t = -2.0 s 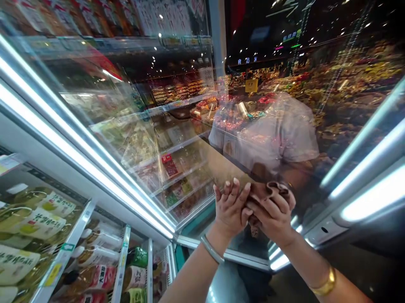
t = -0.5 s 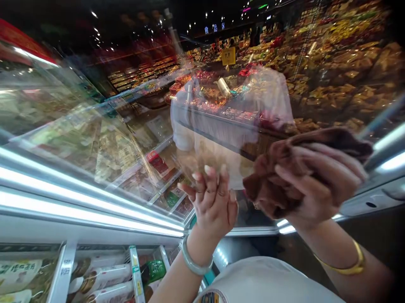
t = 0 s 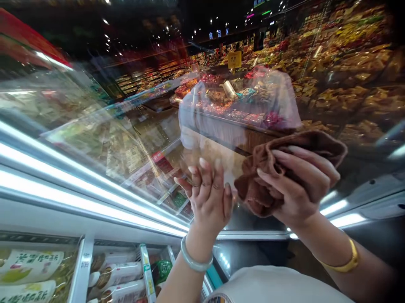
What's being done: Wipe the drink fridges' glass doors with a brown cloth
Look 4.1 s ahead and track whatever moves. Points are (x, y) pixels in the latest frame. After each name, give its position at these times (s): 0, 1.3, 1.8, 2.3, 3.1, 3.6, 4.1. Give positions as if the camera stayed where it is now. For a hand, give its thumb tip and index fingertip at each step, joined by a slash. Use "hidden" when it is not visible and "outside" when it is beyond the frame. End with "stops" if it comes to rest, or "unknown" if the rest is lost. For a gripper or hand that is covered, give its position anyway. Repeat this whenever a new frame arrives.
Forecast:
brown cloth: (285, 171) (170, 180) (121, 171) (143, 160) (243, 166) (364, 160) hidden
glass fridge door with beige frame: (234, 139) (188, 160) (186, 158) (183, 154) (232, 153) (296, 137) (393, 113)
left hand: (226, 189)/(221, 168) (150, 194)/(127, 184) unknown
right hand: (258, 182)/(258, 180) (154, 198)/(145, 192) (113, 197)/(92, 191) (132, 186)/(114, 176) (223, 183)/(209, 171) (317, 177)/(321, 163) unknown

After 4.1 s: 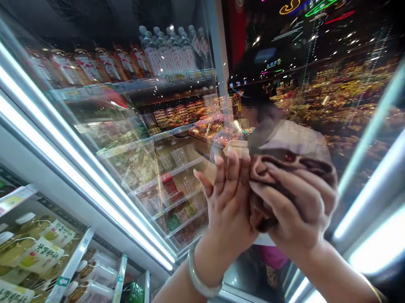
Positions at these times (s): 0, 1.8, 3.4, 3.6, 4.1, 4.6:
glass fridge door with beige frame: (228, 173) (295, 184) hidden hidden hidden hidden

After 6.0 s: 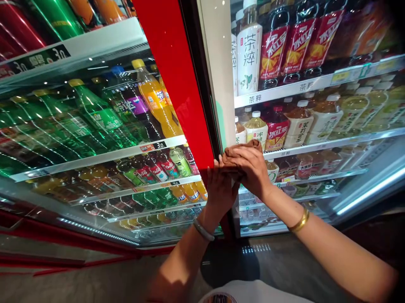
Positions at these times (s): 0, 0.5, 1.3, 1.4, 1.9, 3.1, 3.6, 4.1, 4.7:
brown cloth: (239, 160) (237, 187) (251, 160) (255, 163) (290, 147) hidden (263, 118) (317, 74) outside
left hand: (238, 182)/(232, 167) (234, 202)/(235, 194) (241, 189)/(245, 173) (244, 193)/(248, 176) (263, 175)/(272, 157) unknown
right hand: (236, 168)/(231, 161) (242, 188)/(235, 181) (249, 170)/(242, 161) (254, 171)/(247, 164) (287, 155)/(276, 151) unknown

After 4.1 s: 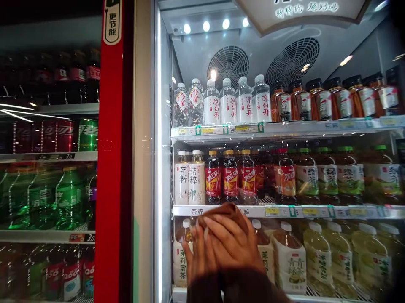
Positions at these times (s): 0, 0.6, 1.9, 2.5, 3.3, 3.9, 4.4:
brown cloth: (221, 223) (236, 174) (229, 109) (264, 104) (296, 84) (334, 78) (368, 84)
left hand: (234, 259)/(207, 226) (251, 228)/(225, 186) (216, 132)/(210, 106) (240, 124)/(236, 97) (278, 112)/(272, 79) (308, 105)/(303, 75) (335, 111)/(328, 81)
right hand: (216, 242)/(208, 235) (226, 199)/(221, 184) (217, 127)/(211, 116) (244, 119)/(239, 106) (280, 103)/(271, 89) (314, 97)/(304, 87) (341, 105)/(331, 93)

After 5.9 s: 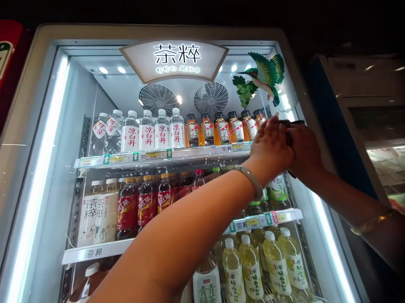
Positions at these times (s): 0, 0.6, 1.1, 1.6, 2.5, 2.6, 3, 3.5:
brown cloth: (290, 135) (299, 164) (298, 171) (281, 177) (245, 181) (230, 170) (218, 183) (172, 189)
left hand: (285, 144)/(279, 125) (292, 175)/(287, 152) (291, 182)/(288, 159) (271, 194)/(267, 166) (231, 198)/(230, 169) (221, 191)/(221, 162) (207, 201)/(208, 171) (172, 206)/(172, 174)
right hand: (278, 142)/(275, 135) (286, 170)/(284, 159) (285, 176)/(284, 166) (265, 186)/(264, 173) (228, 189)/(228, 176) (219, 183)/(218, 171) (207, 192)/(205, 179) (171, 197)/(165, 176)

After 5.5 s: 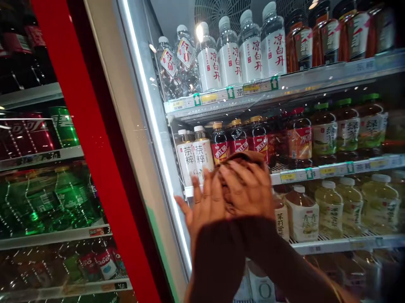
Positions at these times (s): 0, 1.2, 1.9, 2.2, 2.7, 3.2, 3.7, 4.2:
brown cloth: (242, 175) (234, 179) (255, 208) (245, 176) (321, 176) (379, 167) outside outside
right hand: (228, 191)/(227, 164) (225, 203)/(218, 177) (251, 233)/(241, 206) (241, 203)/(230, 179) (318, 200)/(303, 174) (370, 190)/(365, 162) (401, 184)/(391, 157) outside

